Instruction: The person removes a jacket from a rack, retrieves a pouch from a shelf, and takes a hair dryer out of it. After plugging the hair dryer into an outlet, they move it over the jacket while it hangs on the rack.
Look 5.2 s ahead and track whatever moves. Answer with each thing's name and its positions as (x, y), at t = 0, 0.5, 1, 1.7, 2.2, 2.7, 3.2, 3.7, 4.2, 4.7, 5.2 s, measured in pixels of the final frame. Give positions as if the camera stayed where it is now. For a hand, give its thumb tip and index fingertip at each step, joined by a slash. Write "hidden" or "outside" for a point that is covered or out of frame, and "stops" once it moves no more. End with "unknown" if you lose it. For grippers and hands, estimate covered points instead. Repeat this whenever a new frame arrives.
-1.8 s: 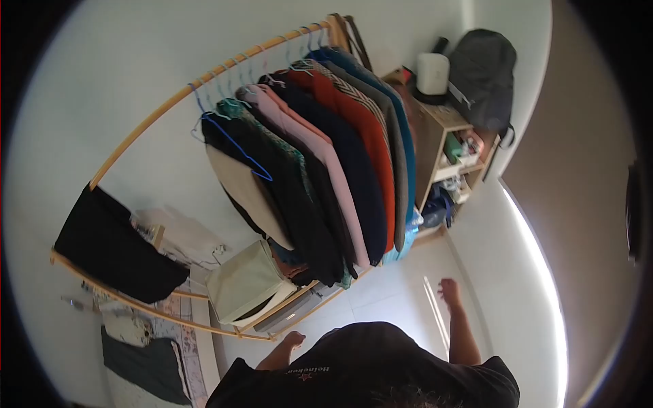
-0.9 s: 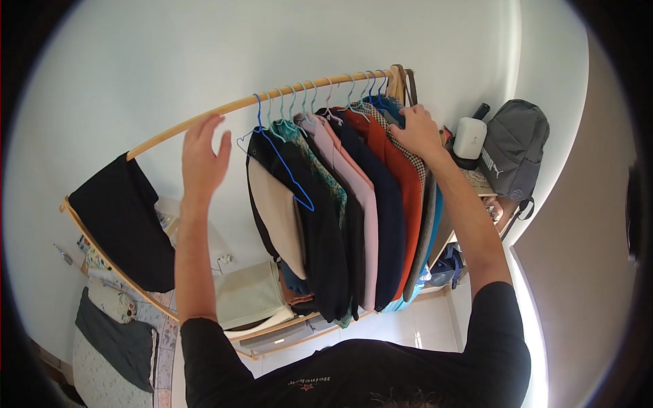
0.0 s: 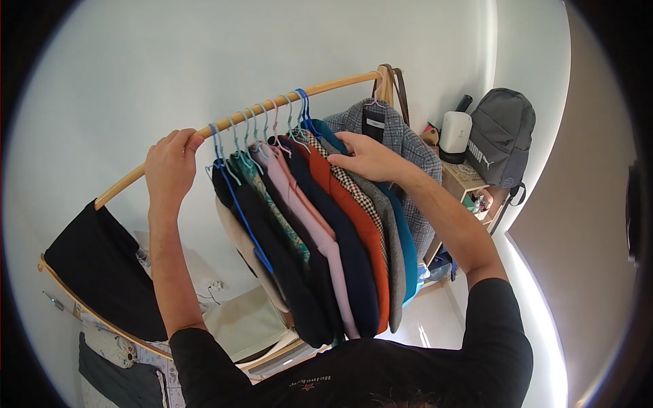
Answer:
gray plaid jacket on pink hanger: (398, 148) (396, 163) (459, 169) (457, 394) outside (92, 384) (99, 342) (112, 340) (127, 335) (149, 371) (149, 371)
bunch of colorful jackets on hangers: (318, 224) (350, 253) stops
left hand: (198, 134)/(193, 135) (199, 136)/(194, 135) (196, 141)/(189, 132) (270, 393)/(251, 333) outside (74, 362)/(70, 355) (71, 313)/(72, 307) (116, 312)/(119, 310) (158, 350)/(158, 353) outside (341, 370)/(338, 369)
right hand: (331, 157)/(332, 147) (398, 135)/(407, 125) (522, 84)/(531, 78) unknown

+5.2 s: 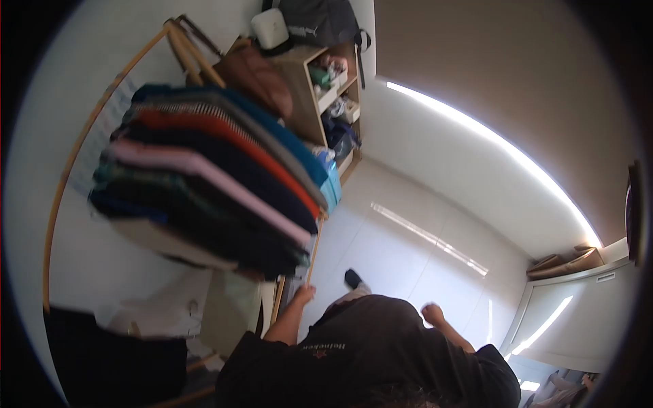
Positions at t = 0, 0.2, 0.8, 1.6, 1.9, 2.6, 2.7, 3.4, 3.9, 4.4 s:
light gray drawstring pouch: hidden hidden hidden hidden hidden (364, 106) (362, 107) (343, 111) (342, 123) (344, 124)
lilac hairbrush: hidden hidden hidden (319, 81) (319, 81) (319, 81) (319, 81) (319, 81) (306, 85) (314, 78)
left hand: (315, 288)/(314, 289) (318, 277)/(316, 280) (337, 257)/(339, 261) (371, 226)/(373, 232) (363, 219)/(362, 226) (340, 179)/(336, 185) (338, 162)/(332, 167) (350, 114)/(334, 113) (347, 127)/(334, 131) (349, 128)/(336, 132)
right hand: (423, 309)/(422, 310) (433, 283)/(434, 286) (356, 120)/(357, 120) (328, 116)/(328, 110) (336, 108)/(337, 108) (371, 101)/(369, 103) (370, 100)/(368, 103) (347, 107)/(341, 108) (312, 89)/(311, 86) (317, 83)/(318, 78)

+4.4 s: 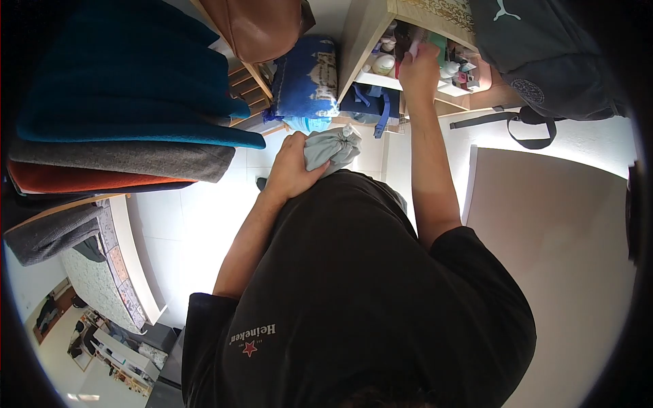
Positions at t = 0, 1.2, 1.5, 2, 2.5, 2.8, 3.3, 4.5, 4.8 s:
light gray drawstring pouch: (331, 150) (340, 148) (335, 148) (324, 148) (285, 178) (199, 243) (147, 308) (77, 296) (67, 278)
lilac hairbrush: (415, 45) (417, 83) (429, 61) (405, 41) (390, 55) hidden hidden hidden hidden
left hand: (325, 162)/(308, 144) (335, 160)/(318, 141) (331, 160)/(313, 142) (320, 160)/(302, 143) (281, 192)/(262, 175) (212, 249)/(195, 235) (158, 312)/(146, 307) (83, 296)/(81, 296) (73, 278)/(72, 279)
right hand: (409, 56)/(422, 52) (415, 113)/(417, 105) (423, 68)/(426, 63) (404, 42)/(406, 38) (319, 143)/(311, 132) (207, 243)/(190, 230) (140, 304)/(140, 294) (49, 259)/(50, 256) (60, 273)/(59, 275)

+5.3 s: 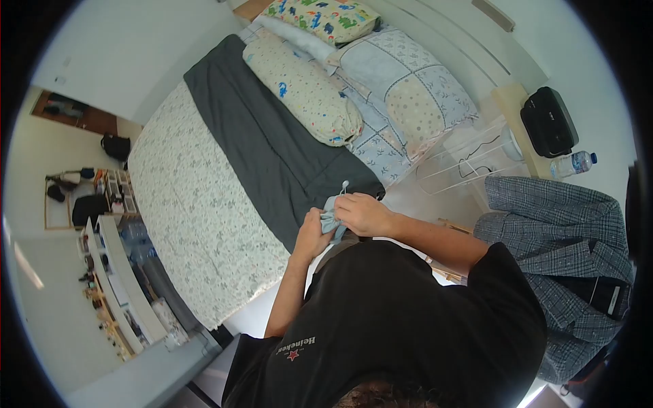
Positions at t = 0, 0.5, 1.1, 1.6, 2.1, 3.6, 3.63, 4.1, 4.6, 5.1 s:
light gray drawstring pouch: (332, 217) (324, 152) (347, 145) (324, 144) (323, 145) (331, 162) (328, 159) (280, 126) (256, 117) (221, 148)
purple hair dryer with mint cord: hidden hidden hidden hidden hidden hidden hidden hidden (356, 167) (351, 142)
left hand: (336, 226)/(324, 215) (333, 183)/(332, 171) (341, 180)/(340, 174) (321, 181)/(324, 177) (325, 190)/(334, 187) (294, 173)/(299, 177) (291, 169)/(298, 173) (274, 134)/(277, 137) (230, 126)/(235, 128) (188, 143)/(193, 144)
right hand: (344, 224)/(343, 216) (340, 182)/(340, 179) (349, 181)/(353, 173) (364, 181)/(369, 180) (349, 186)/(347, 184) (370, 175)/(364, 175) (368, 174)/(363, 174) (341, 159)/(333, 154) (347, 154)/(341, 162) (388, 156)/(380, 159)

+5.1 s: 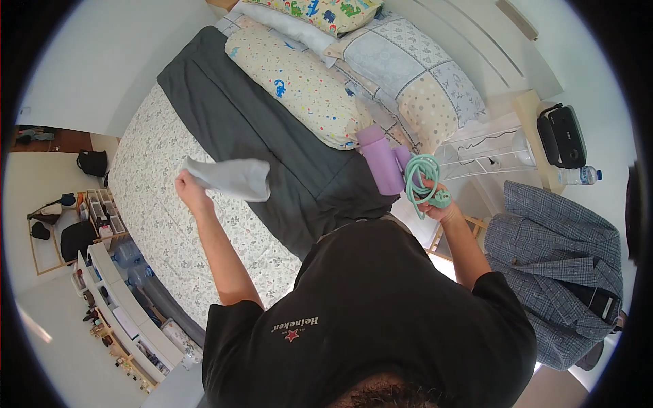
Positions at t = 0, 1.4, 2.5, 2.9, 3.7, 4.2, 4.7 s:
light gray drawstring pouch: (231, 177) (261, 180) stops
purple hair dryer with mint cord: (384, 161) (333, 168) (326, 181) (288, 174) (282, 167) (202, 166) (198, 172)
left hand: (183, 171)/(189, 170) (340, 184)/(327, 151) (334, 196)/(317, 162) (302, 188)/(276, 159) (300, 170)/(272, 159) (207, 167)/(191, 156) (201, 170)/(183, 165)
right hand: (425, 178)/(416, 180) (385, 185)/(373, 173) (404, 195)/(379, 163) (389, 177)/(379, 153) (363, 197)/(358, 193) (414, 168)/(418, 166) (389, 188)/(391, 188)

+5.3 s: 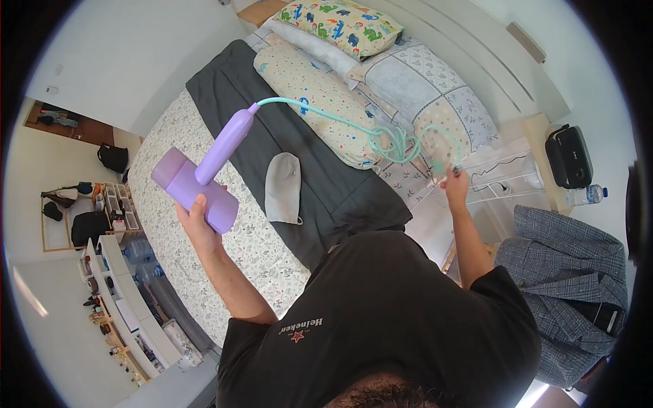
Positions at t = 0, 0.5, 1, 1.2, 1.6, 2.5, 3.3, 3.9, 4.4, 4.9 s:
purple hair dryer with mint cord: (198, 188) (224, 164) (226, 163) (212, 178) (199, 182) (164, 190) (204, 174) (214, 177) (197, 183) (162, 192)
left hand: (200, 194)/(191, 173) (226, 163)/(216, 152) (219, 166)/(226, 146) (202, 190)/(215, 157) (193, 191)/(199, 165) (154, 199)/(161, 172) (190, 182)/(207, 151) (194, 194)/(225, 147) (165, 210)/(204, 149) (148, 206)/(161, 169)
right hand: (449, 169)/(450, 175) (380, 207)/(384, 203) (303, 204)/(307, 200) (343, 171)/(343, 174) (442, 118)/(440, 122) (410, 189)/(416, 188) (353, 191)/(352, 182) (324, 201)/(316, 203) (368, 134)/(366, 143) (422, 126)/(426, 127)

